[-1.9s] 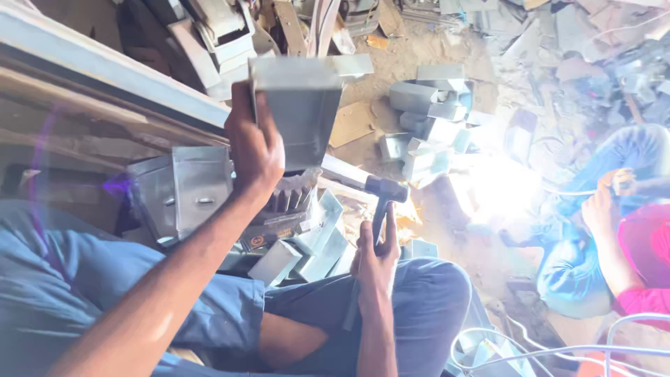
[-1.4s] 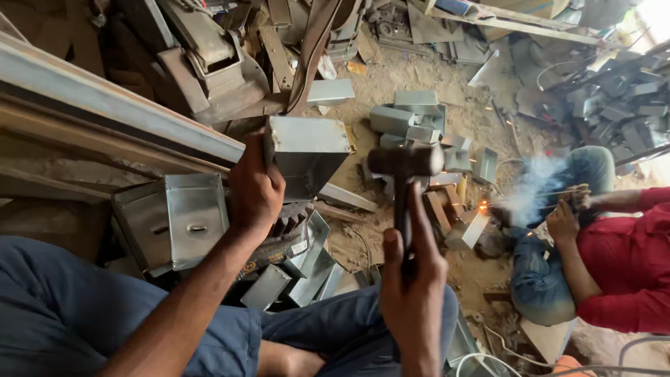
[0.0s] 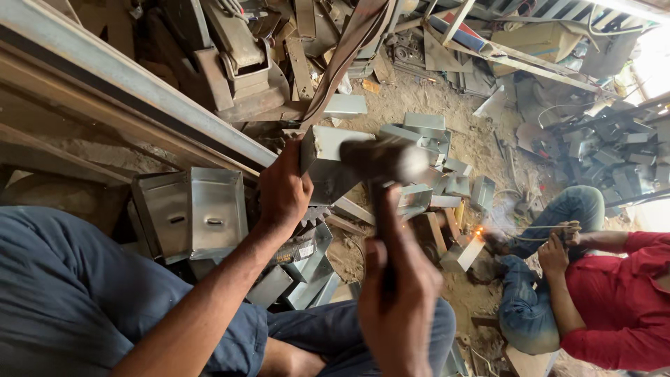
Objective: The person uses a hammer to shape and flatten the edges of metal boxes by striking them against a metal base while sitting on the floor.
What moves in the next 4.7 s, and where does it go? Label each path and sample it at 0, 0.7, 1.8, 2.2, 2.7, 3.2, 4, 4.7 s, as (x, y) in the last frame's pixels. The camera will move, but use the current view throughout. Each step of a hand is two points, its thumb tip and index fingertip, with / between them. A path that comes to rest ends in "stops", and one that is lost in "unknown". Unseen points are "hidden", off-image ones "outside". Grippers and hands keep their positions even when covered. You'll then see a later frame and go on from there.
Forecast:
open rectangular sheet metal box: (333, 163) (342, 162) (335, 160) (334, 161) (334, 161) (338, 158) (335, 161) (294, 181)
hammer with dark handle: (383, 197) (407, 136) (333, 135) (335, 132) (354, 143) (389, 172) (444, 181) (346, 271)
left hand: (301, 162)/(304, 141) (305, 165)/(305, 145) (304, 163)/(305, 140) (304, 165)/(304, 141) (303, 164)/(302, 139) (303, 166)/(301, 138) (301, 164)/(300, 140) (288, 142)/(279, 113)
right hand: (381, 236)/(401, 187) (387, 192)/(410, 136) (349, 175)/(347, 120) (345, 183)/(341, 122) (365, 184)/(377, 133) (382, 221)/(400, 170) (415, 220)/(454, 183) (337, 282)/(356, 256)

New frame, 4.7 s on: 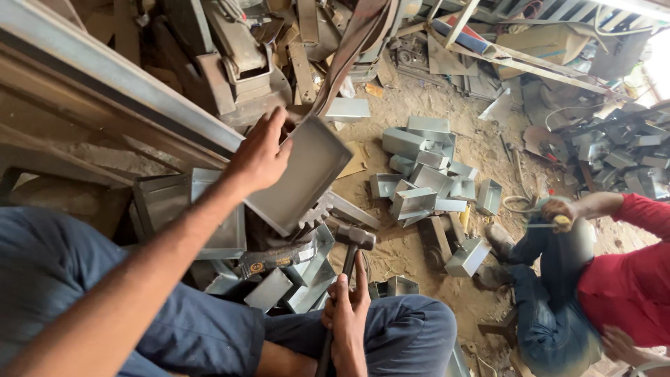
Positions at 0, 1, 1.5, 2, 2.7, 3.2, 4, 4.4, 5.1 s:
open rectangular sheet metal box: (299, 176) (318, 154) (332, 171) (331, 198) (316, 196) (309, 197) (322, 158) stops
hammer with dark handle: (349, 266) (351, 260) (355, 258) (373, 226) (340, 217) (342, 209) (343, 198) stops
left hand: (294, 139)/(286, 110) (284, 184)/(311, 104) (311, 188)/(377, 141) (378, 152)/(368, 146) (374, 148)/(377, 137) (370, 145)/(374, 132) (338, 148)/(361, 121) unknown
right hand: (340, 276)/(359, 253) (346, 269)/(363, 246) (353, 270)/(367, 247) (368, 260)/(381, 219) (337, 242)/(345, 202) (340, 233)/(348, 193) (333, 232)/(348, 197) stops

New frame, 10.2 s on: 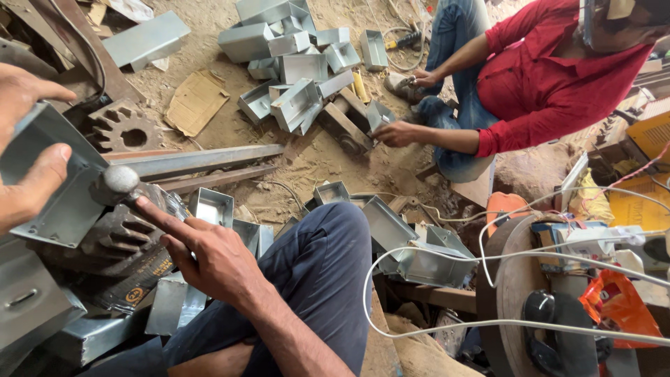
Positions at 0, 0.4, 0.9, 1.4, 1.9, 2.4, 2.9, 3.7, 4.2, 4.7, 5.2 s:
left hand: (61, 149)/(65, 96) (63, 150)/(66, 99) (67, 155)/(68, 100) stops

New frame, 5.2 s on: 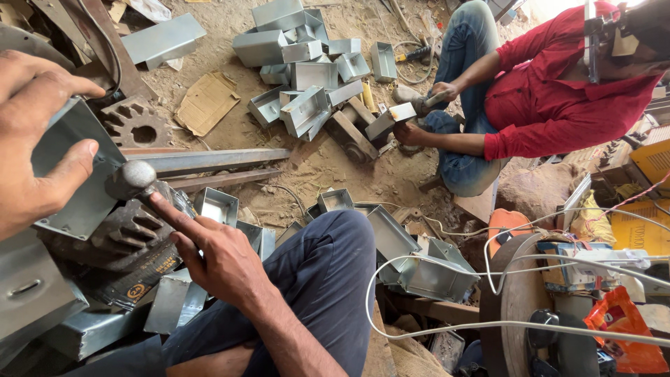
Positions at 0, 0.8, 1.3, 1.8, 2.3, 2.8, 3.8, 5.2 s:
open rectangular sheet metal box: (77, 170) (75, 171) (72, 171) (72, 171) (74, 171) (77, 171) (128, 191) (126, 217)
hammer with dark handle: (154, 200) (151, 201) (151, 202) (151, 202) (152, 201) (154, 201) (185, 214) (278, 179)
left hand: (88, 144)/(92, 92) (85, 147)/(86, 92) (84, 147)/(85, 92) (84, 147)/(86, 92) (84, 148)/(85, 92) (85, 149)/(87, 93) (140, 148)/(118, 92) (119, 160)/(133, 142)
right hand: (173, 239)/(156, 193) (171, 240)/(154, 194) (171, 240)/(154, 194) (170, 241)/(154, 195) (171, 240)/(156, 194) (172, 241)/(157, 192) (198, 240)/(185, 198) (268, 199)/(290, 160)

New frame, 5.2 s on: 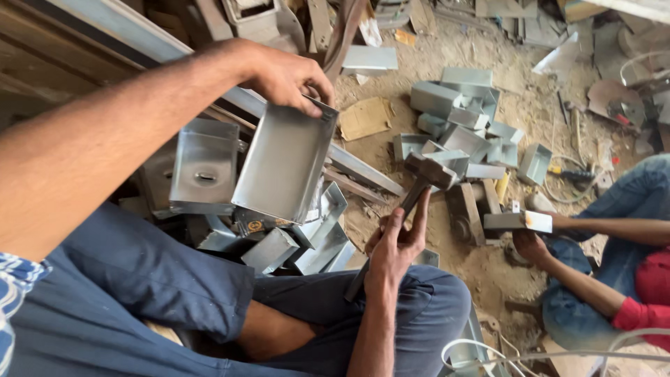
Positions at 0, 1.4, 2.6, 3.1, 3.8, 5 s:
open rectangular sheet metal box: (286, 159) (297, 145) (291, 145) (280, 139) (289, 145) (281, 149)
hammer with dark handle: (412, 199) (388, 218) (363, 173) (346, 167) (358, 168) (362, 178)
steel chisel punch: hidden hidden (226, 72) (218, 83) (190, 96) (201, 105)
left hand: (318, 121)/(330, 114) outside (248, 101)/(240, 87) (243, 117)/(237, 108) (247, 120)/(214, 116) (263, 130)/(225, 108)
right hand: (397, 209)/(431, 190) (378, 216)/(403, 201) (347, 177)/(346, 166) (327, 193)/(330, 175) (322, 186)/(340, 177) (320, 195)/(345, 189)

